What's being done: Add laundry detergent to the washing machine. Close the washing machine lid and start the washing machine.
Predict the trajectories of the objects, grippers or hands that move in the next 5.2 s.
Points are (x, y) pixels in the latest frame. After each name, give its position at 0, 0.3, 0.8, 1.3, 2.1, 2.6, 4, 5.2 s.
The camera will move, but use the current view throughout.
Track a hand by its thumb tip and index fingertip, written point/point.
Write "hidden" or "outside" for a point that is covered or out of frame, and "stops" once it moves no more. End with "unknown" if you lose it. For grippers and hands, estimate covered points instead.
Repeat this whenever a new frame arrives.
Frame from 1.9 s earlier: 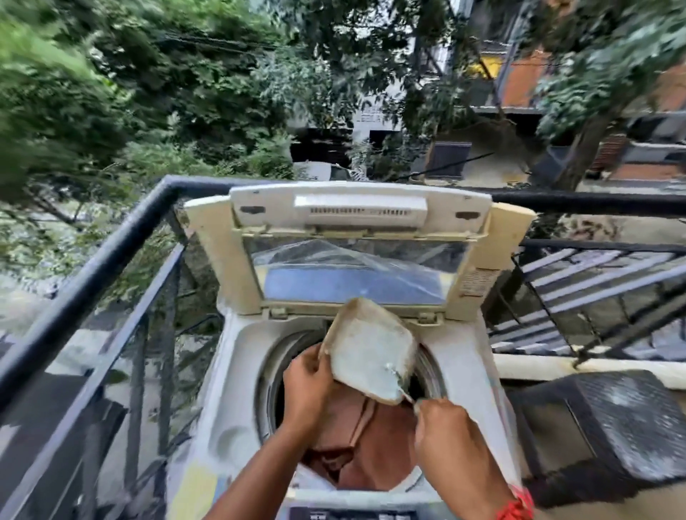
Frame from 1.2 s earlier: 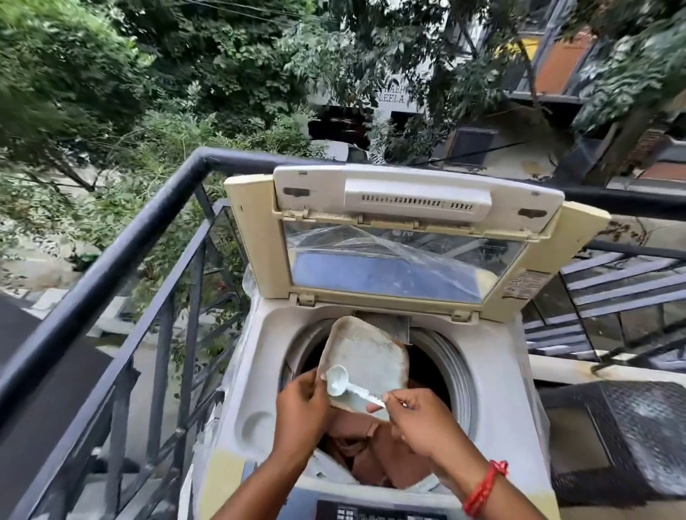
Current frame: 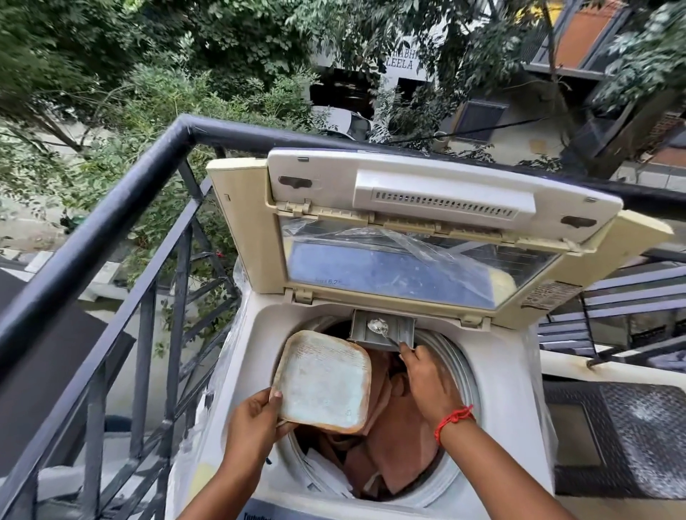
square white detergent dish: (324, 381) (339, 384) (419, 396) (563, 425) outside (673, 460) (660, 451) (660, 451)
metal spoon: (389, 337) (403, 337) (420, 401) (559, 435) outside (664, 466) (653, 454) (653, 454)
left hand: (278, 395)/(291, 392) (296, 396)/(310, 397) (372, 402)/(387, 408) (504, 422)/(521, 436) outside/(664, 453) (635, 435)/(633, 442) (502, 369)/(505, 324) (352, 372)/(363, 329)
right hand: (413, 379)/(404, 352) (426, 362)/(417, 347) (446, 433)/(435, 403) (594, 460)/(617, 446) outside (670, 490)/(667, 492) (527, 369)/(536, 338) (378, 375)/(393, 333)

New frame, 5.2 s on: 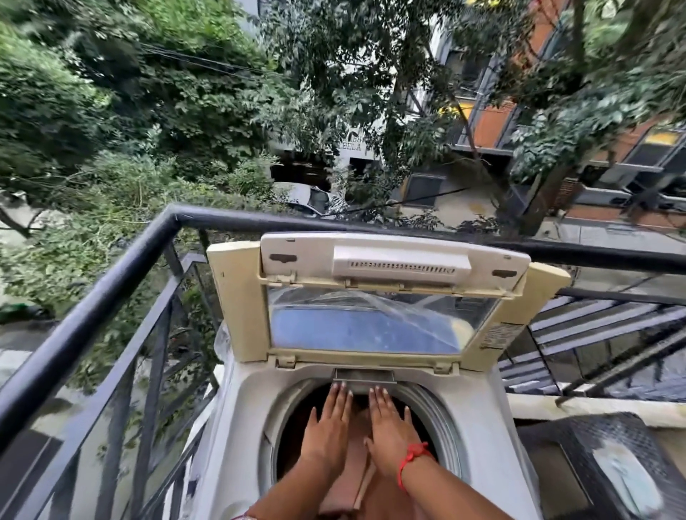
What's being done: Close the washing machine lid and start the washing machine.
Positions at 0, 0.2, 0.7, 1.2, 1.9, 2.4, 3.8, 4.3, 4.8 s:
folding washing machine lid with window: (381, 308) (381, 308) (381, 308) (391, 312) (394, 361) (384, 461) (381, 494) stops
left hand: (339, 434)/(346, 388) (335, 426)/(344, 383) (349, 420)/(348, 377) (404, 271)/(397, 261) (397, 352)/(375, 334) outside outside outside outside
right hand: (365, 433)/(374, 388) (359, 421)/(371, 379) (361, 412)/(368, 374) (424, 248)/(422, 223) (433, 360)/(431, 338) outside outside outside outside

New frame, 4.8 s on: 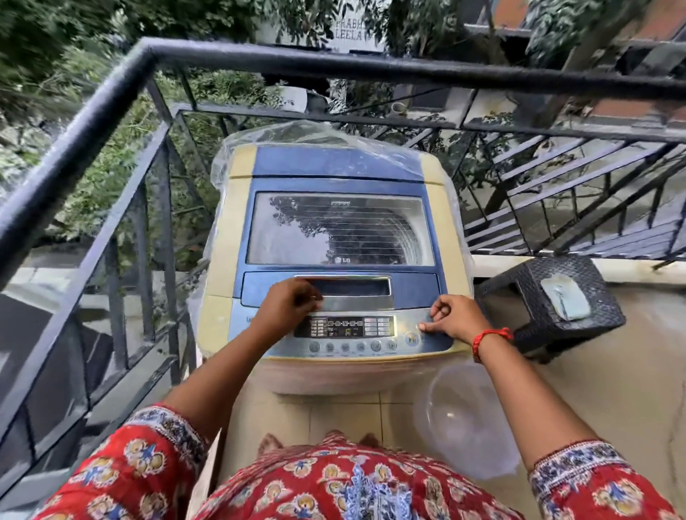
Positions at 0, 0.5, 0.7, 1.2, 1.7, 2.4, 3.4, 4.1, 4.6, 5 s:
left hand: (320, 306)/(318, 300) (308, 304)/(311, 300) (307, 304)/(313, 302) (306, 303)/(312, 300) (316, 273)/(330, 284) (328, 275)/(343, 289) stops
right hand: (420, 331)/(434, 321) (411, 340)/(433, 323) (407, 343)/(433, 322) (408, 342)/(433, 322) (396, 275)/(393, 293) (358, 282)/(343, 299) stops

